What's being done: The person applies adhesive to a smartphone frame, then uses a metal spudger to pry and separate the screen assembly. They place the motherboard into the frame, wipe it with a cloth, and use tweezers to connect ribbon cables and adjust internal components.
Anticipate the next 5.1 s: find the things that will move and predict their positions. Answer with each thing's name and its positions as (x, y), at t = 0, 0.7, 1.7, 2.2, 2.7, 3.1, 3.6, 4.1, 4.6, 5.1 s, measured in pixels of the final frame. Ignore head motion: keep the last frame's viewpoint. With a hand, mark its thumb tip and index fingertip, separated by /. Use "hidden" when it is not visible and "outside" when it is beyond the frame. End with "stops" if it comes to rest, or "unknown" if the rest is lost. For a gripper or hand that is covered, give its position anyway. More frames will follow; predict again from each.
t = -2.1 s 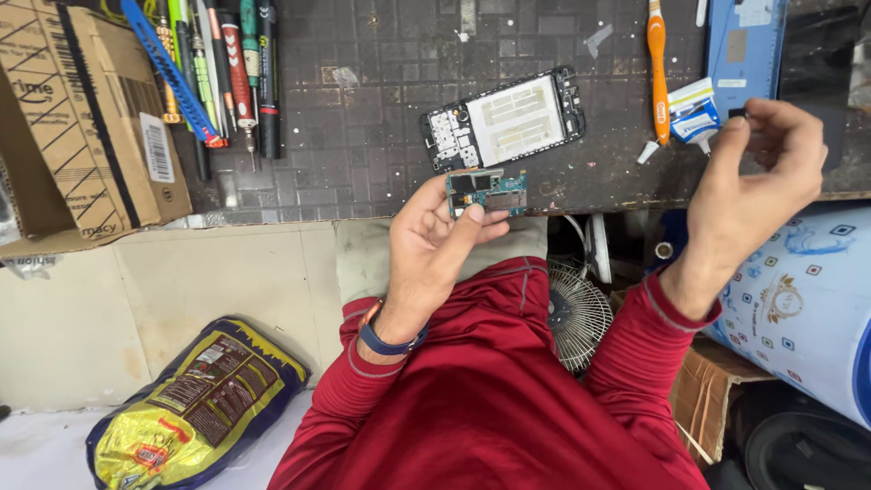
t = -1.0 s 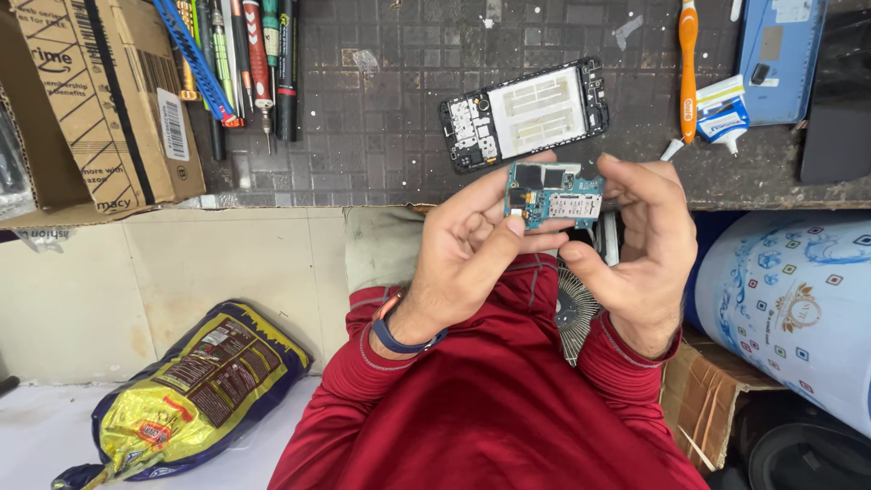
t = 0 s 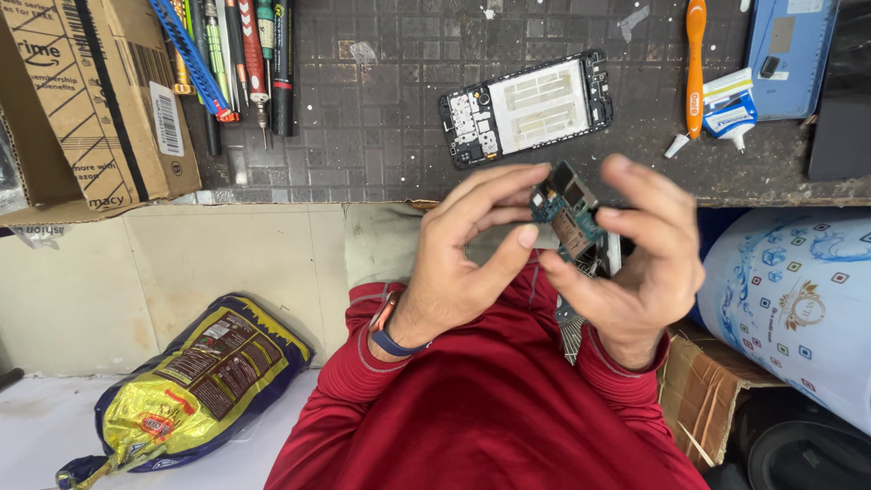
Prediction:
teal phone motherboard: (568, 212) (597, 202) (661, 119) (575, 39) (548, 99) (536, 119) stops
black phone frame with white panel: (525, 110) (529, 109) (542, 87) (495, 129) (490, 138) stops
left hand: (525, 224)/(537, 171) (473, 173)/(438, 80) (570, 169)/(533, 135) (454, 135)/(478, 80) (453, 130)/(481, 85) (457, 132)/(487, 101) (460, 132)/(488, 105) (461, 133)/(487, 107) (471, 134)/(489, 107) (514, 176)/(504, 107)
right hand: (535, 242)/(611, 208) (650, 185)/(653, 188) (674, 131)/(701, 106) (599, 55)/(614, 28) (570, 118)/(581, 117) (559, 131)/(571, 135) (549, 134)/(562, 139) (539, 134)/(561, 132) (535, 135)/(565, 98) (534, 136)/(570, 99)

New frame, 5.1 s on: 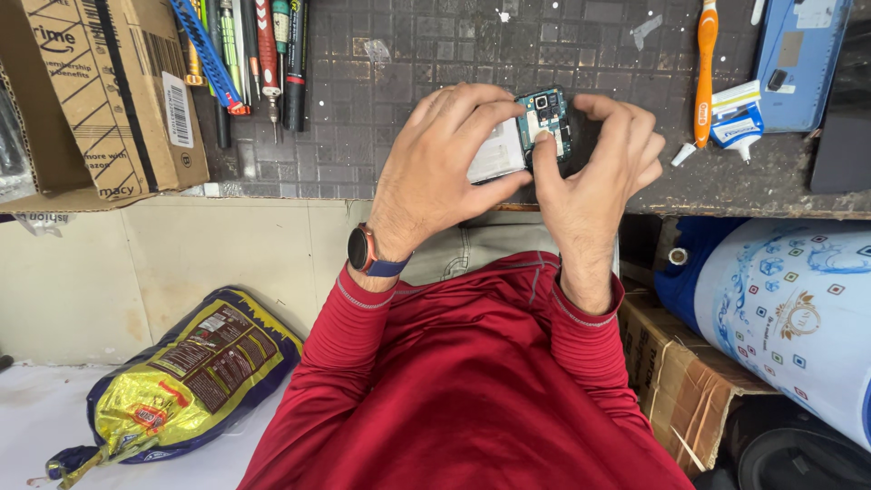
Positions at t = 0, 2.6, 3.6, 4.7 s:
black phone frame with white panel: (498, 146) (498, 141) (490, 127) (488, 128)
left hand: (521, 179)/(515, 109) (524, 177)/(503, 93) (525, 171)/(540, 108) (527, 174)/(541, 116)

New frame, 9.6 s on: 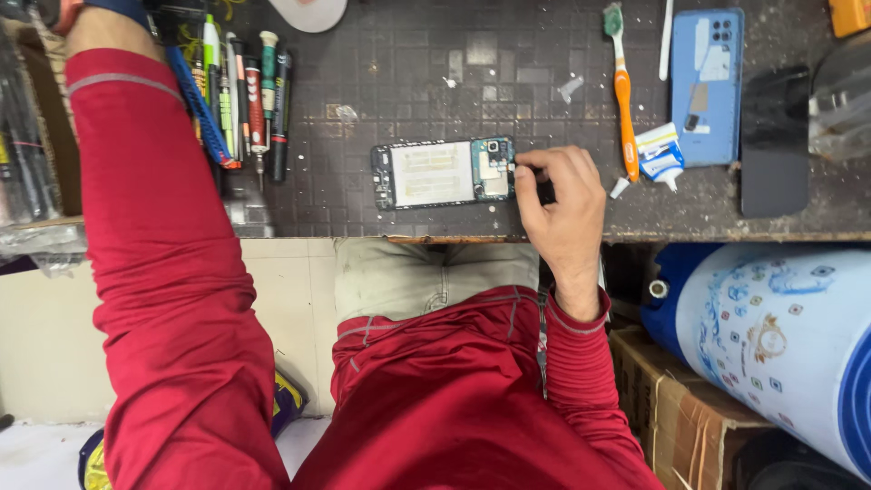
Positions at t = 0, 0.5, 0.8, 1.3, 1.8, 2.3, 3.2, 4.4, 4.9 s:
green cleaning cloth: hidden hidden (541, 184) (619, 160) (509, 143) (514, 141) (540, 147) (505, 174) (501, 163)
right hand: (524, 169)/(526, 160) (532, 169)/(540, 153) (527, 193)/(544, 166) (594, 159)/(619, 162) (512, 159)/(510, 139) (515, 162)/(512, 145) (545, 151)/(548, 140) (511, 180)/(508, 157) (514, 177)/(504, 145)

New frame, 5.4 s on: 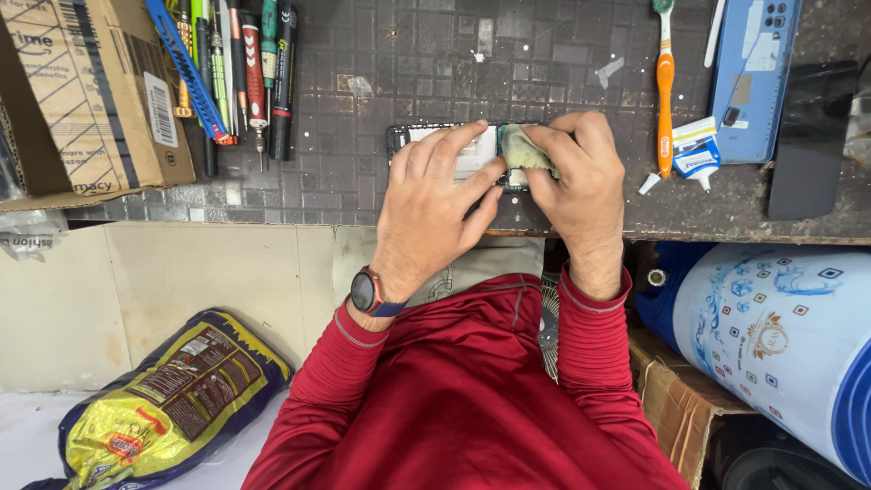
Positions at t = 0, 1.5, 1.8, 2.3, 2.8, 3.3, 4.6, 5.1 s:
green cleaning cloth: (523, 148) (522, 149) (523, 148) (526, 148) (594, 134) (649, 69) outside outside
left hand: (496, 193)/(501, 160) (500, 192)/(504, 158) (499, 193)/(504, 159) (496, 195)/(502, 162) (495, 194)/(505, 158) (496, 193)/(498, 157) (417, 213)/(386, 214) (434, 210)/(405, 219)
right hand: (533, 159)/(530, 129) (543, 156)/(535, 126) (542, 154)/(533, 127) (539, 156)/(529, 128) (581, 134)/(600, 120) (633, 114)/(690, 87) (563, 135)/(565, 130) (562, 135)/(564, 130)

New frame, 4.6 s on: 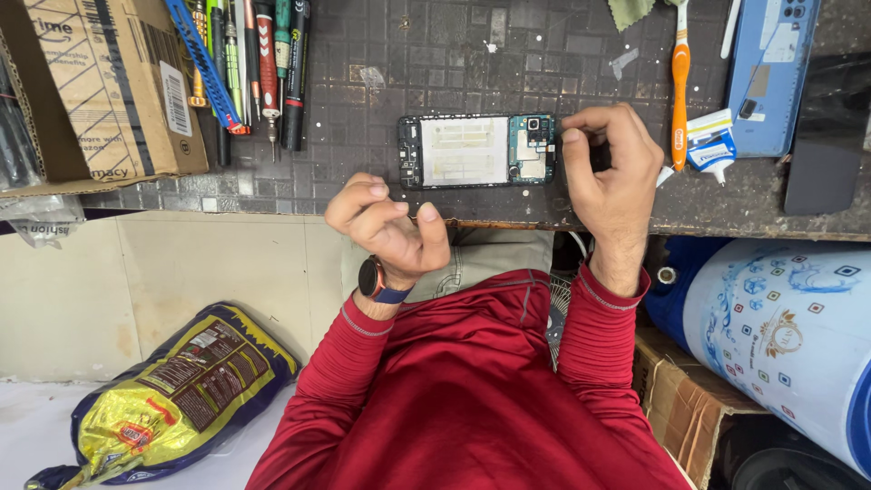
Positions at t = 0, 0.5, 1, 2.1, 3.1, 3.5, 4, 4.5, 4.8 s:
teal phone motherboard: (531, 148) (531, 148) (531, 148) (531, 148) (531, 148) (531, 148) (531, 148) (506, 123) (519, 125)
black phone frame with white panel: (478, 150) (478, 150) (478, 150) (478, 150) (478, 150) (478, 150) (479, 151) (507, 176) (513, 178)
left hand: (427, 206)/(396, 206) (444, 203)/(416, 211) (464, 234)/(454, 241) (494, 226)/(487, 215) (494, 222)/(493, 205) (500, 260)/(496, 251) (474, 199)/(476, 156) (524, 153)/(455, 90) (538, 162)/(499, 64)
right hand: (574, 128)/(577, 123) (574, 128)/(576, 122) (573, 127)/(575, 120) (767, 73)/(778, 72) unknown

